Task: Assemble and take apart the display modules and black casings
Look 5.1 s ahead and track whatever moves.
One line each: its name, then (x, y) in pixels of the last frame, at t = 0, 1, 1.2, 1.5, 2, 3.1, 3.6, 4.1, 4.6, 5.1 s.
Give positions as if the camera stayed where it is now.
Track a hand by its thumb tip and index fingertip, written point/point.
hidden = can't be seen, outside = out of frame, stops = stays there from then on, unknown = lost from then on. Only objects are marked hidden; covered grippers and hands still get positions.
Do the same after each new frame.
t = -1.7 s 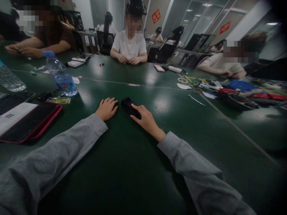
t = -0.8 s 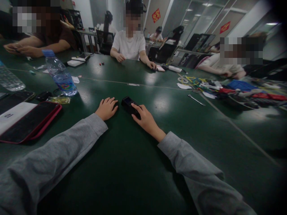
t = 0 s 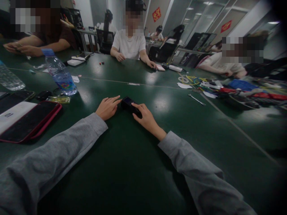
black casing: (131, 106) (131, 106) (132, 103) (142, 97) (144, 102) (134, 101) (131, 107) stops
right hand: (134, 114)/(132, 104) (134, 114)/(132, 103) (136, 112)/(136, 100) (144, 106)/(147, 94) (147, 107)/(148, 98) (138, 110)/(139, 99) (133, 115)/(132, 104) (131, 117)/(131, 106) (133, 116)/(132, 105) (134, 114)/(133, 104)

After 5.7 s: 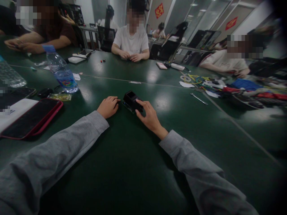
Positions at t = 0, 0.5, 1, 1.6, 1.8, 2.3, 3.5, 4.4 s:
black casing: (133, 102) (142, 96) (145, 100) (146, 100) (146, 101) (146, 101) (131, 107) (131, 107)
left hand: (118, 104)/(120, 101) (118, 105)/(120, 101) (119, 105)/(120, 101) (119, 105)/(123, 98) (121, 108)/(125, 94) (119, 103)/(121, 93) (121, 111)/(124, 98) (121, 112)/(123, 100)
right hand: (138, 111)/(136, 100) (145, 105)/(146, 95) (148, 106)/(149, 98) (148, 106)/(150, 96) (148, 105)/(150, 96) (148, 106)/(150, 97) (135, 115)/(136, 107) (136, 114)/(136, 101)

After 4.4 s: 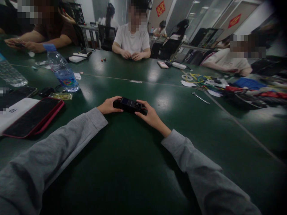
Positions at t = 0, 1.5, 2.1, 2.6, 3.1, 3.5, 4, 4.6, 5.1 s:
black casing: (131, 106) (133, 103) (137, 98) (148, 94) (149, 98) (149, 98) (150, 98) (130, 105) (130, 105)
left hand: (122, 111)/(124, 99) (119, 95)/(123, 97) (119, 95)/(123, 98) (119, 95)/(123, 98) (123, 102)/(124, 98) (122, 111)/(125, 100) stops
right hand: (136, 113)/(137, 101) (138, 111)/(139, 99) (142, 106)/(145, 94) (150, 100)/(156, 91) (152, 103)/(156, 95) (152, 103)/(156, 95) (152, 103)/(157, 95) (136, 112)/(135, 99) (136, 113)/(135, 101)

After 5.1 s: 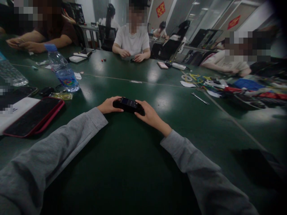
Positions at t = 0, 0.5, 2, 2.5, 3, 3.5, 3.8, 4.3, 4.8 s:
black casing: (130, 105) (130, 106) (149, 99) (149, 98) (149, 98) (134, 98) (131, 104) (129, 106) (129, 106)
right hand: (136, 113)/(135, 101) (135, 113)/(133, 102) (152, 102)/(155, 94) (152, 103)/(154, 95) (152, 103)/(155, 95) (140, 104)/(140, 93) (136, 110)/(135, 99) (135, 113)/(133, 102) (135, 113)/(133, 102)

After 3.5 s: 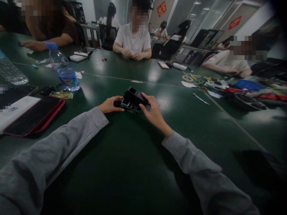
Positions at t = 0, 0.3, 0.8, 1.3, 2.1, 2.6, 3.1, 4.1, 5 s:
black casing: (136, 97) (132, 103) (130, 106) (131, 106) (138, 96) (148, 99) (148, 99) (133, 101) (131, 105)
right hand: (141, 104)/(142, 93) (137, 110)/(136, 99) (136, 113)/(134, 102) (136, 113)/(134, 102) (144, 104)/(145, 92) (151, 104)/(152, 95) (151, 104)/(153, 95) (139, 107)/(137, 96) (136, 113)/(134, 102)

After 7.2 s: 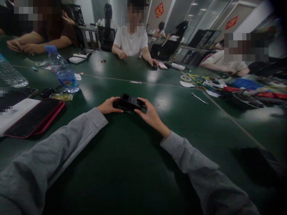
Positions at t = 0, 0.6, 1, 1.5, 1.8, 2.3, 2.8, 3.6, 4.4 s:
black casing: (131, 103) (149, 99) (149, 98) (149, 99) (144, 93) (130, 104) (128, 108) (129, 107) (130, 104)
display module circuit board: hidden (129, 106) (129, 107) (129, 107) (129, 108) (129, 112) hidden hidden (127, 111)
right hand: (136, 109)/(138, 98) (152, 104)/(155, 96) (151, 103)/(156, 92) (152, 104)/(153, 95) (148, 100)/(149, 90) (136, 111)/(133, 101) (134, 115)/(132, 106) (134, 115)/(132, 105) (136, 112)/(134, 101)

